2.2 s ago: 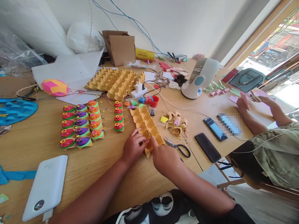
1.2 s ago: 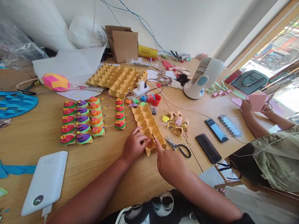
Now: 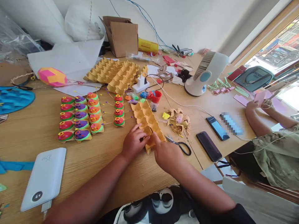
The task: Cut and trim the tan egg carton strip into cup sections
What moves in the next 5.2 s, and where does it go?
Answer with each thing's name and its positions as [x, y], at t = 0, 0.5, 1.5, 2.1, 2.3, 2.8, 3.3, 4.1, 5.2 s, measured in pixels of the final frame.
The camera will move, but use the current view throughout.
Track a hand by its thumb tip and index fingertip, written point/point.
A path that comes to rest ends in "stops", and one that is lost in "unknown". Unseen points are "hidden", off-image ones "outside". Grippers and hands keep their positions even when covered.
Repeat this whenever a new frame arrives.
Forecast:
slim utility knife: [152, 131] [154, 137] [154, 135] [153, 135] [152, 133] [152, 132] [170, 143] [164, 149] [158, 143]
tan egg carton strip: [148, 123] [148, 124] [147, 124] [146, 124] [146, 124] [146, 123] [147, 125] [146, 121] [143, 117]
left hand: [148, 136]/[148, 138] [148, 136]/[149, 138] [148, 136]/[149, 138] [148, 136]/[149, 138] [148, 136]/[149, 139] [148, 136]/[149, 139] [149, 136]/[150, 137] [151, 142]/[150, 141] [148, 138]/[150, 137]
right hand: [158, 149]/[155, 134] [160, 153]/[157, 137] [164, 149]/[156, 134] [162, 150]/[155, 133] [161, 149]/[154, 133] [162, 150]/[155, 133] [173, 151]/[171, 140] [168, 159]/[163, 143] [163, 155]/[159, 139]

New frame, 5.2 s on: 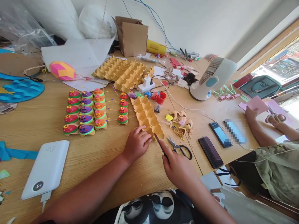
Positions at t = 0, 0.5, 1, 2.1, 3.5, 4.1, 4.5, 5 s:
slim utility knife: [160, 144] [159, 141] [158, 140] [155, 134] [156, 136] [156, 137] stops

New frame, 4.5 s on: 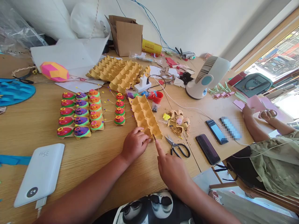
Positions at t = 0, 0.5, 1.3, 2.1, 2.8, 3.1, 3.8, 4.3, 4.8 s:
slim utility knife: [154, 138] [155, 138] [155, 139] [154, 137] [154, 135] [156, 141] [154, 136] [160, 143] [159, 146]
right hand: [161, 158]/[157, 140] [159, 157]/[157, 141] [159, 158]/[157, 141] [159, 157]/[157, 140] [158, 155]/[157, 140] [160, 159]/[158, 142] [159, 156]/[158, 141] [160, 151]/[159, 136] [163, 158]/[160, 142]

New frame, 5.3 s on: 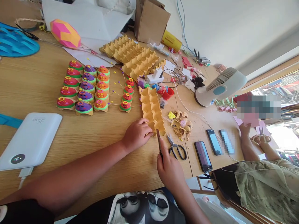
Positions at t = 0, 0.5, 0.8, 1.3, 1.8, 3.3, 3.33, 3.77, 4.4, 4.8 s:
slim utility knife: [159, 142] [159, 142] [158, 138] [159, 138] [164, 136] [161, 134] [161, 134] [161, 134] [159, 136] [159, 137]
right hand: [161, 155]/[161, 138] [158, 155]/[161, 138] [157, 149]/[160, 133] [158, 150]/[160, 134] [164, 145]/[165, 130] [166, 145]/[165, 132] [166, 145]/[165, 132] [164, 147]/[164, 133] [159, 150]/[161, 133] [159, 150]/[161, 134]

